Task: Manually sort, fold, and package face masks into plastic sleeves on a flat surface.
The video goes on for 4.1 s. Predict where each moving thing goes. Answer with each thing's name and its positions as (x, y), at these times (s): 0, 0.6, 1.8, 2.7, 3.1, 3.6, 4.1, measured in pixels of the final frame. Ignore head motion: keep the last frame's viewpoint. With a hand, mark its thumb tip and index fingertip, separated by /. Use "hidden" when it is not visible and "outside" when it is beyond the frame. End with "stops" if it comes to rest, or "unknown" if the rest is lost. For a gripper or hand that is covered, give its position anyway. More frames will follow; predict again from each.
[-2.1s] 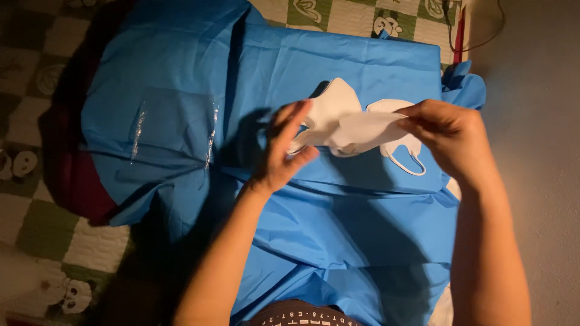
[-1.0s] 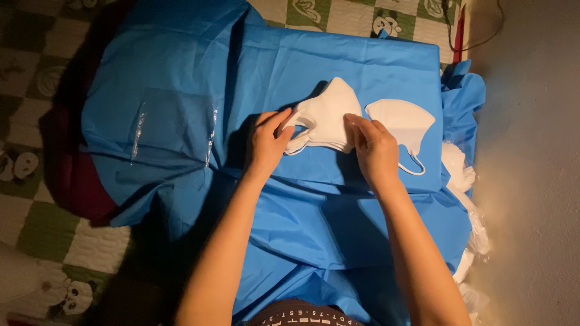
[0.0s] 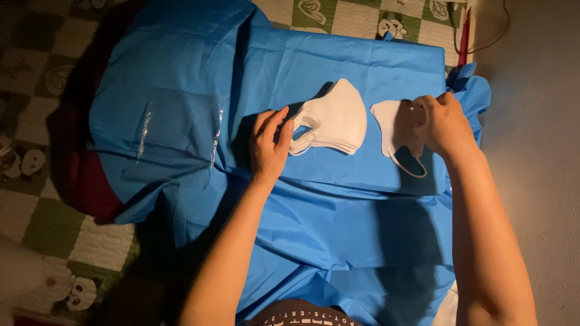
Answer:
white folded face mask: (401, 124) (401, 124) (352, 157) (351, 160) (352, 161) (345, 161) (348, 112)
left hand: (293, 123)/(288, 108) (293, 126)/(288, 110) (345, 144)/(346, 141) (337, 148)/(349, 132) (349, 151)/(347, 137) (334, 137)/(335, 136) (290, 120)/(289, 105)
right hand: (421, 123)/(420, 103) (419, 123)/(422, 111) (357, 166)/(366, 144) (352, 168)/(359, 150) (352, 167)/(360, 150) (356, 167)/(355, 160) (366, 127)/(382, 104)

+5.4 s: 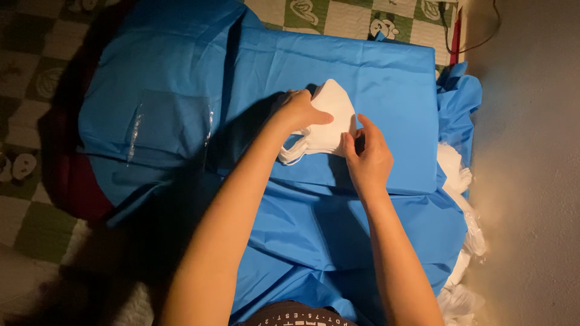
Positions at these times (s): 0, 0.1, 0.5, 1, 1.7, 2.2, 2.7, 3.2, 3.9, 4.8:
stack of white face masks: (327, 121) (327, 121) (334, 122) (337, 143) (325, 139) (326, 139) (324, 142) (326, 146) (322, 153) (333, 152)
left hand: (331, 122)/(308, 105) (332, 121)/(311, 103) (334, 131)/(324, 95) (329, 157)/(331, 116) (321, 160)/(318, 118) (324, 160)/(318, 121) (322, 162)/(317, 130) (326, 165)/(319, 135) (323, 170)/(312, 138) (285, 183)/(274, 158)
right hand: (347, 133)/(362, 116) (347, 133)/(362, 116) (348, 140)/(372, 111) (345, 159)/(364, 118) (335, 159)/(351, 114) (339, 156)/(347, 110) (335, 160)/(348, 117) (339, 167)/(366, 122) (336, 176)/(361, 125) (349, 156)/(364, 122)

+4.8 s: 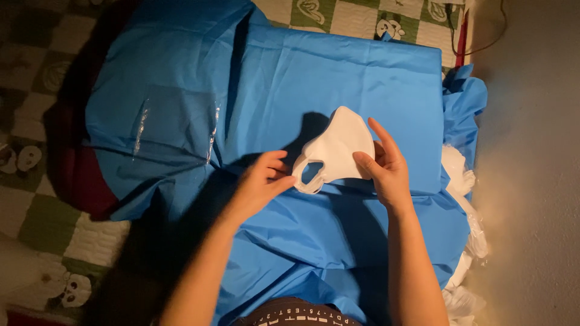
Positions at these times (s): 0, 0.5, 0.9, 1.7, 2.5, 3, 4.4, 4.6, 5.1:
stack of white face masks: (341, 150) (338, 149) (339, 149) (335, 158) (327, 160) (331, 156) (320, 152) stops
clear plastic sleeve: (178, 125) (179, 127) (193, 121) (333, 106) (337, 97) (330, 103) (324, 109) stops
left hand: (292, 180)/(282, 156) (176, 163)/(177, 121) (178, 129)/(176, 113) (317, 123)/(315, 112) (311, 120)/(314, 108) (313, 141)/(290, 110) (315, 139)/(309, 134) (315, 138)/(307, 134) (304, 141)/(306, 133)
right hand: (356, 155)/(372, 122) (351, 154)/(365, 124) (352, 154)/(367, 124) (351, 165)/(362, 129) (350, 159)/(342, 143) (353, 153)/(356, 138) (338, 164)/(327, 135) (341, 163)/(320, 130) (345, 157)/(318, 130)

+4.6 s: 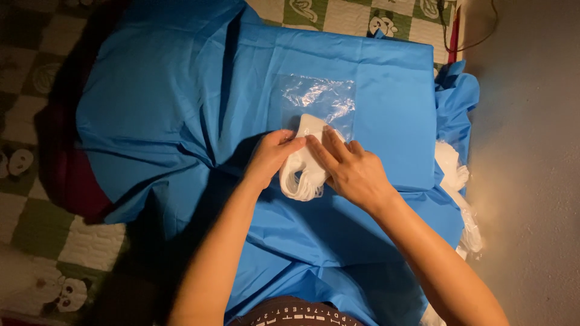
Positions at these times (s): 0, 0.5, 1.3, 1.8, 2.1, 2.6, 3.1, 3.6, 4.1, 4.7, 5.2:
stack of white face masks: (313, 154) (313, 149) (315, 106) (311, 108) (312, 109) (311, 108) (310, 106) (315, 104) (322, 106) (323, 110) (323, 112)
clear plastic sleeve: (317, 110) (319, 108) (311, 114) (307, 115) (309, 118) (306, 117) (306, 114) (313, 116) (314, 119) (317, 121) (318, 117)
left hand: (308, 139)/(300, 135) (297, 142)/(299, 133) (305, 167)/(287, 129) (298, 165)/(277, 117) (282, 168)/(276, 132) (312, 145)/(312, 120) (312, 173)/(290, 143) (300, 134)/(300, 105) (305, 131)/(309, 112) (299, 145)/(304, 131) (304, 152)/(297, 145)
right hand: (334, 165)/(313, 132) (338, 158)/(311, 131) (314, 134)/(298, 101) (325, 142)/(316, 113) (330, 147)/(321, 120) (321, 151)/(318, 125) (323, 153)/(325, 127) (327, 165)/(317, 149) (335, 140)/(324, 124) (339, 172)/(333, 147) (345, 152)/(343, 149)

